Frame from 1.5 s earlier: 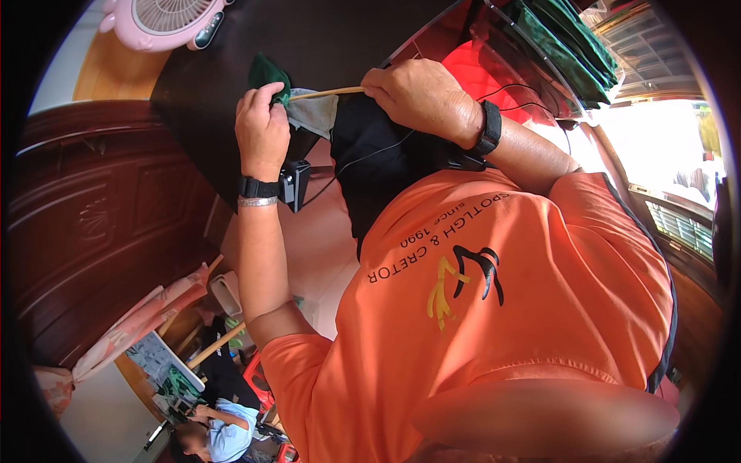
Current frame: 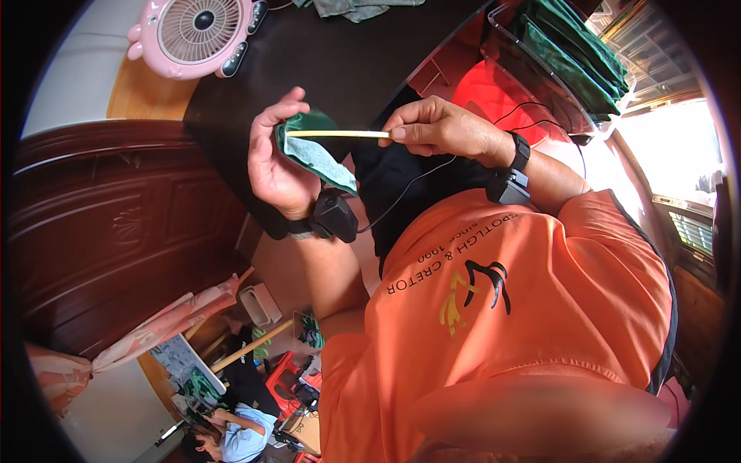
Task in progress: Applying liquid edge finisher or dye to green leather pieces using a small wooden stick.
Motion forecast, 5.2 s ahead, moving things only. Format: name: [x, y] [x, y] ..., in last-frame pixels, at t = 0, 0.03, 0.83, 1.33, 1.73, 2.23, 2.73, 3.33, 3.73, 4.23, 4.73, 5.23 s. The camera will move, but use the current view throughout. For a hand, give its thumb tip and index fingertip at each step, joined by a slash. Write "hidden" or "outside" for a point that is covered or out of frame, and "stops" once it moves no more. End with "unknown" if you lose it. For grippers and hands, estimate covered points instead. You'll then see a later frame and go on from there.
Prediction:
green fabric sleeve with pale lining: [310, 150] [311, 151] [333, 116] [317, 134] [305, 144] [311, 142] [319, 144] [325, 154] [338, 151] [336, 151] [310, 152] [320, 147]
thin wooden stick: [345, 134] [345, 135] [361, 124] [357, 126] [360, 127] [356, 138] [350, 140] [354, 141] [359, 136] [359, 138] [364, 122] [349, 131]
left hand: [263, 135]/[284, 102] [263, 135]/[291, 109] [343, 116]/[315, 94] [282, 125]/[293, 101] [293, 142]/[293, 119] [280, 153]/[278, 142] [289, 151]/[277, 150] [286, 153]/[277, 147] [315, 140]/[310, 135] [287, 135]/[312, 119] [263, 144]/[276, 130] [286, 128]/[302, 116]
right hand: [392, 134]/[383, 148] [393, 133]/[383, 148] [386, 135]/[374, 144] [386, 134]/[373, 140] [395, 131]/[384, 129] [404, 137]/[392, 129] [399, 142]/[390, 137] [401, 141]/[390, 131] [393, 140]/[382, 142] [385, 142]/[375, 149] [413, 125]/[403, 122] [396, 135]/[387, 129]

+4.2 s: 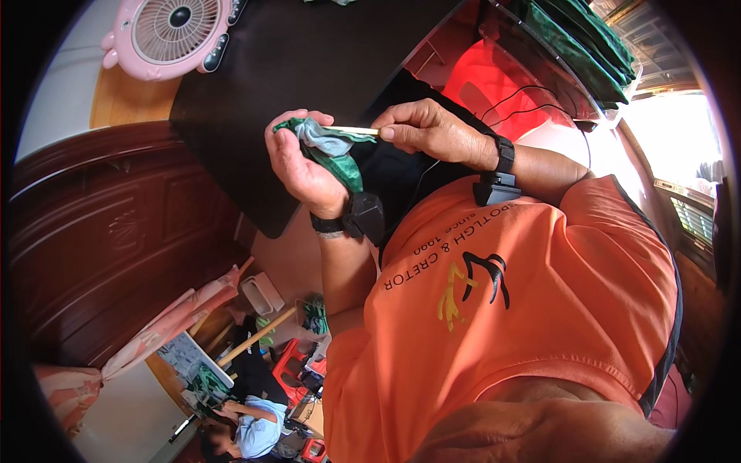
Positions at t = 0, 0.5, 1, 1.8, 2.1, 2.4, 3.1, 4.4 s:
green fabric sleeve with pale lining: [328, 147] [301, 147] [310, 143] [315, 151] [311, 154] [316, 150] [332, 138] [316, 136]
thin wooden stick: [352, 130] [357, 112] [342, 122] [343, 128] [346, 129] [352, 127] [350, 129] [344, 128]
left hand: [274, 134]/[300, 113] [250, 142]/[264, 126] [273, 125]/[289, 110] [271, 129]/[298, 120] [263, 133]/[289, 123] [276, 124]/[296, 120] [285, 121]/[311, 104] [272, 125]/[299, 100]
right hand: [380, 133]/[370, 140] [409, 114]/[399, 110] [391, 125]/[382, 118] [395, 127]/[386, 124] [394, 131]/[386, 126] [392, 130]/[384, 125] [383, 133]/[375, 144] [381, 137]/[373, 147]

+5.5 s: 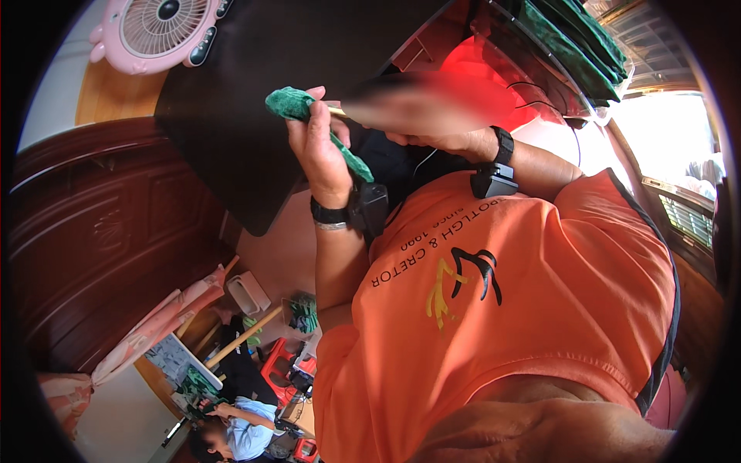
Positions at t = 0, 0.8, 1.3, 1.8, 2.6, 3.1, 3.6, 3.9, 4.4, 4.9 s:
green fabric sleeve with pale lining: [306, 112] [304, 123] [292, 102] [301, 84] [311, 87] [285, 124] [269, 131] [268, 128] [284, 100] [286, 111]
thin wooden stick: [338, 112] [340, 116] [339, 102] [350, 92] [345, 94] [332, 123] [319, 133] [323, 131] [334, 111] [338, 114]
left hand: [313, 101]/[321, 89] [264, 114]/[301, 90] [280, 97]/[302, 79] [293, 86]/[316, 74] [307, 100]/[319, 82] [228, 143]/[235, 115] [229, 166]/[226, 148] [233, 152]/[225, 139] [247, 128]/[247, 112] [244, 131]/[249, 117]
right hand: [377, 121]/[369, 130] [383, 122]/[379, 127] [385, 115]/[381, 125] [393, 103]/[391, 113] [366, 107]/[360, 114] [363, 134]/[363, 127] [343, 140]/[346, 146] [345, 139]/[350, 141] [349, 117]/[351, 122] [349, 123]/[353, 120]

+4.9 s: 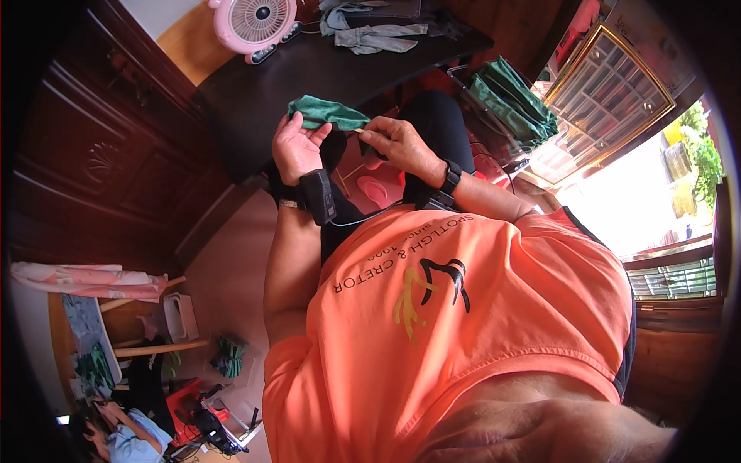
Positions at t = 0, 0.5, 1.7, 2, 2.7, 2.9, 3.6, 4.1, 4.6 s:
green fabric sleeve with pale lining: [328, 113] [323, 117] [348, 115] [348, 117] [338, 124] [345, 127] [334, 138] [331, 118] [341, 109]
thin wooden stick: [359, 131] [351, 135] [373, 118] [371, 120] [363, 125] [370, 127] [356, 140] [354, 126] [360, 113]
left hand: [294, 112]/[302, 106] [279, 115]/[288, 108] [313, 99]/[319, 87] [318, 115]/[325, 108] [310, 117]/[314, 116] [315, 122]/[319, 124] [297, 132]/[304, 133] [290, 109]/[291, 101] [296, 101]/[299, 92]
right hand: [364, 138]/[365, 140] [356, 144]/[357, 147] [383, 122]/[379, 125] [380, 125]/[375, 128] [374, 128]/[365, 134] [380, 130]/[372, 135] [365, 144]/[359, 149] [365, 133]/[361, 131] [367, 117]/[363, 122]

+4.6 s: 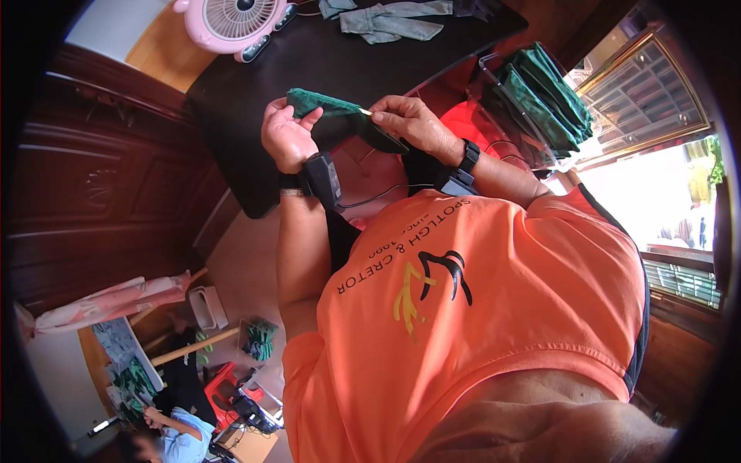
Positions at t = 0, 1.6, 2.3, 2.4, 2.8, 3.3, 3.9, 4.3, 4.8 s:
green fabric sleeve with pale lining: [342, 109] [341, 117] [342, 126] [343, 132] [341, 121] [341, 136] [334, 154] [331, 165] [341, 165]
thin wooden stick: [365, 111] [371, 120] [368, 128] [368, 128] [368, 126] [367, 124] [359, 148] [364, 156] [368, 153]
left hand: [286, 107]/[289, 94] [293, 106]/[306, 99] [301, 115]/[312, 120] [301, 113]/[311, 122] [281, 122]/[302, 120] [293, 118]/[310, 120] [293, 130]/[310, 123] [245, 125]/[274, 106] [237, 116]/[286, 105]
right hand: [373, 116]/[369, 120] [382, 126]/[377, 125] [376, 128]/[371, 131] [370, 137]/[369, 148] [374, 117]/[372, 125] [374, 129]/[371, 129] [370, 151]/[364, 146] [371, 157]/[369, 167] [376, 158]/[373, 161]

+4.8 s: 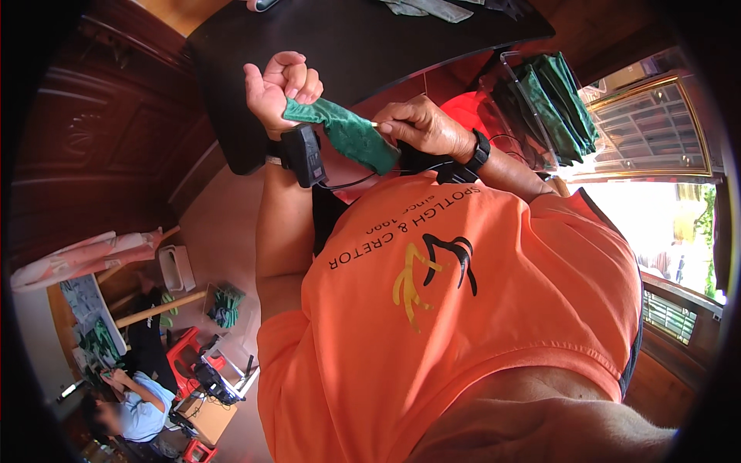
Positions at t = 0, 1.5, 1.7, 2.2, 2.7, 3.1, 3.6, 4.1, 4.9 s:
green fabric sleeve with pale lining: [345, 131] [267, 129] [266, 130] [288, 121] [321, 117] [329, 116] [336, 129] [336, 135] [346, 131]
thin wooden stick: [374, 124] [423, 78] [371, 104] [323, 96] [347, 58] [340, 63] [348, 59] [330, 76] [385, 52]
left hand: [244, 64]/[299, 59] [213, 98]/[216, 94] [214, 100]/[218, 95] [218, 96]/[208, 93] [333, 111]/[343, 110] [334, 113]/[338, 109] [326, 110]/[334, 109] [334, 120]/[334, 115] [339, 117]/[341, 113]
right hand: [382, 130]/[377, 133] [428, 107]/[437, 111] [385, 137]/[379, 132] [337, 135]/[336, 137] [350, 122]/[349, 113] [346, 116]/[349, 111] [354, 115]/[350, 112] [359, 117]/[357, 117] [362, 92]/[354, 100]

